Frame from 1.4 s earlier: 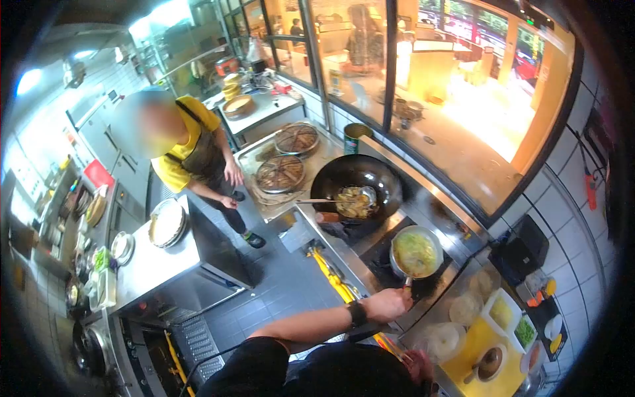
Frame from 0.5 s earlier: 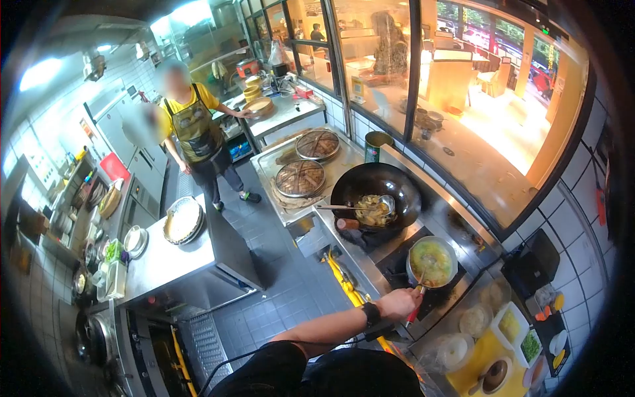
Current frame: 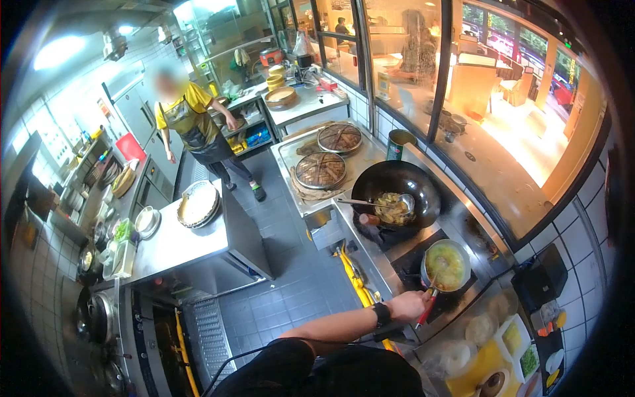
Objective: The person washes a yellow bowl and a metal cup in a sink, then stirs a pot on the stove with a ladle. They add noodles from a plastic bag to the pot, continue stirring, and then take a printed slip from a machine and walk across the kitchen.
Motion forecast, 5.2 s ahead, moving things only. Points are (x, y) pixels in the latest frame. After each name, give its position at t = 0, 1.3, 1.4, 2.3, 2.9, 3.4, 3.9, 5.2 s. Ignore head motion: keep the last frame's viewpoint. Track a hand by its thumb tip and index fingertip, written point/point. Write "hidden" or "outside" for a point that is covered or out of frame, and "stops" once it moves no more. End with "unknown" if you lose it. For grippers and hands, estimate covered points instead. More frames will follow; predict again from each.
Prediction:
ladle with yellow handle: (433, 284) (448, 282) (447, 284) (446, 287) (441, 289) stops
metal seasoning container with plastic wrap: (547, 314) (547, 314) (547, 314) (547, 314) (547, 314) (547, 314) (547, 314) (541, 329)
small metal spoon: hidden hidden hidden hidden hidden (551, 323) hidden (544, 342)
left hand: (421, 314)/(427, 304) (424, 309)/(435, 301) (422, 311)/(432, 305) (426, 319)/(436, 311) (433, 312)/(431, 318) (452, 311)/(449, 290) (510, 330)/(506, 319) (524, 330)/(523, 331)
right hand: (425, 370)/(418, 373) outside outside outside outside/(486, 396) (532, 367)/(528, 358) outside/(526, 390) unknown

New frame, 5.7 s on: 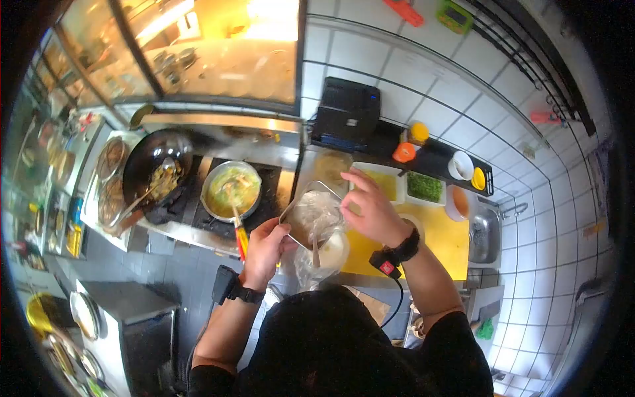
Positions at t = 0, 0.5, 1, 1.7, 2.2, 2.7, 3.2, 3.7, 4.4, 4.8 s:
metal seasoning container with plastic wrap: (314, 215) (234, 252) (253, 275) (249, 280) (247, 294) (256, 293) (276, 255) (255, 233) (252, 239) (253, 242)
small metal spoon: (316, 250) (227, 295) (212, 302) (211, 316) (210, 326) (220, 313) (211, 275) (214, 279) (221, 273) (216, 272)
left hand: (286, 226)/(290, 223) (220, 256)/(227, 251) (222, 275)/(228, 263) (217, 277)/(223, 265) (224, 281)/(232, 274) (234, 275)/(242, 273) (228, 282)/(225, 254) (236, 273)/(236, 263) (228, 275)/(231, 270) (209, 272)/(216, 267)
right hand: (345, 211)/(348, 203) (266, 243)/(252, 235) (252, 231)/(247, 213) (277, 280)/(256, 233) (263, 285)/(258, 271) (258, 275)/(257, 271) (282, 232)/(277, 234) (264, 205)/(262, 207) (261, 216)/(269, 219) (262, 219)/(270, 224)

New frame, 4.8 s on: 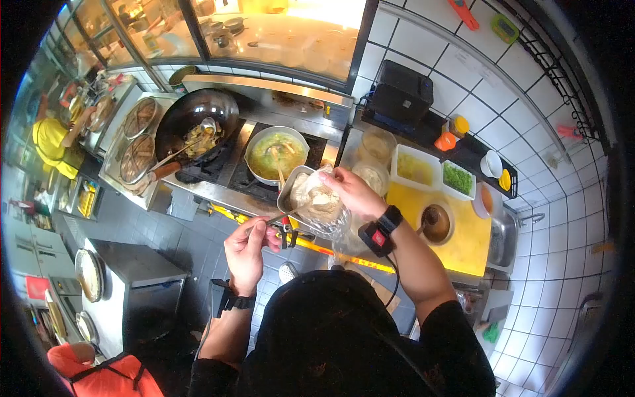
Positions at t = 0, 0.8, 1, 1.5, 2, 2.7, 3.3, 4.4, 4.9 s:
metal seasoning container with plastic wrap: (310, 198) (305, 201) (305, 201) (307, 200) (308, 197) (317, 197) (356, 196) (374, 185) (374, 183)
small metal spoon: (288, 213) (287, 212) (287, 210) (294, 208) (287, 207) (298, 207) (257, 158) (367, 178) (276, 146)
left hand: (260, 224)/(269, 219) (250, 224)/(258, 220) (255, 222)/(262, 219) (267, 215)/(274, 212) (255, 215)/(263, 213) (264, 213)/(272, 211) (242, 164)/(245, 162) (356, 176)/(357, 177) (265, 156)/(266, 157)
right hand: (323, 176)/(326, 184) (319, 178)/(318, 189) (318, 179)/(320, 188) (319, 178)/(326, 186) (321, 174)/(324, 185) (334, 175)/(334, 186) (377, 174)/(371, 184) (396, 162)/(393, 173) (394, 162)/(390, 172)

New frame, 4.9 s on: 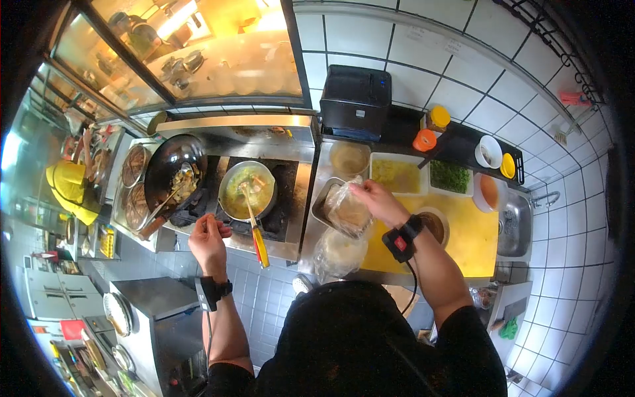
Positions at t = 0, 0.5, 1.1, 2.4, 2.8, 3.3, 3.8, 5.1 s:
ladle with yellow handle: (252, 217) (252, 217) (252, 217) (252, 217) (252, 217) (252, 217) (243, 214) (240, 205)
metal seasoning container with plastic wrap: (341, 207) (354, 210) (384, 228) (404, 128) stops
small metal spoon: (224, 199) (332, 219) (364, 251) (423, 139) stops
left hand: (212, 215)/(216, 213) (321, 219)/(319, 204) (364, 222)/(367, 212) (383, 195)/(382, 187) (252, 259)/(249, 246) (233, 261)/(231, 239) (251, 260)/(255, 249) (237, 244)/(237, 237)
right hand: (351, 188)/(355, 195) (367, 187)/(367, 194) (389, 202)/(385, 200) (479, 219)/(478, 211) (422, 216)/(414, 220) (300, 255)/(290, 261) (275, 253)/(267, 258) (274, 254)/(271, 253)

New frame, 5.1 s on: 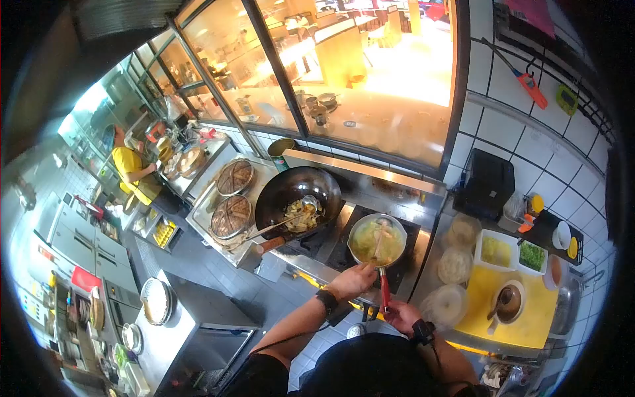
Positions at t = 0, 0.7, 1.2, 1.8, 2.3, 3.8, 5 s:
ladle with yellow handle: (377, 250) (377, 266) (374, 257) (374, 261) (373, 270) (362, 272) (378, 252)
left hand: (370, 285)/(372, 278) (369, 295)/(377, 285) (369, 290)/(373, 282) (375, 295)/(379, 287) (375, 301)/(378, 294) (371, 288)/(368, 285) (365, 284)/(373, 277)

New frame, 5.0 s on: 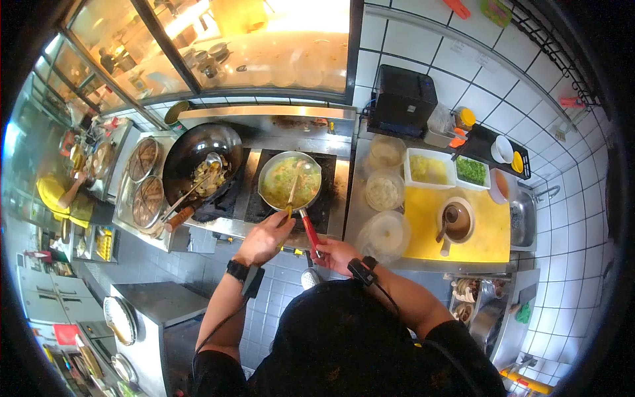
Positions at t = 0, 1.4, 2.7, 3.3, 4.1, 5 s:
ladle with yellow handle: (292, 195) (282, 203) (292, 217) (279, 214) stops
left hand: (283, 233)/(290, 224) (280, 241)/(283, 232) (299, 251)/(302, 238) (297, 253)/(296, 242) (290, 250)/(290, 239) (287, 251)/(288, 239)
right hand: (317, 245)/(311, 241) (316, 244)/(312, 243) (322, 247)/(317, 249) (323, 247)/(317, 252) stops

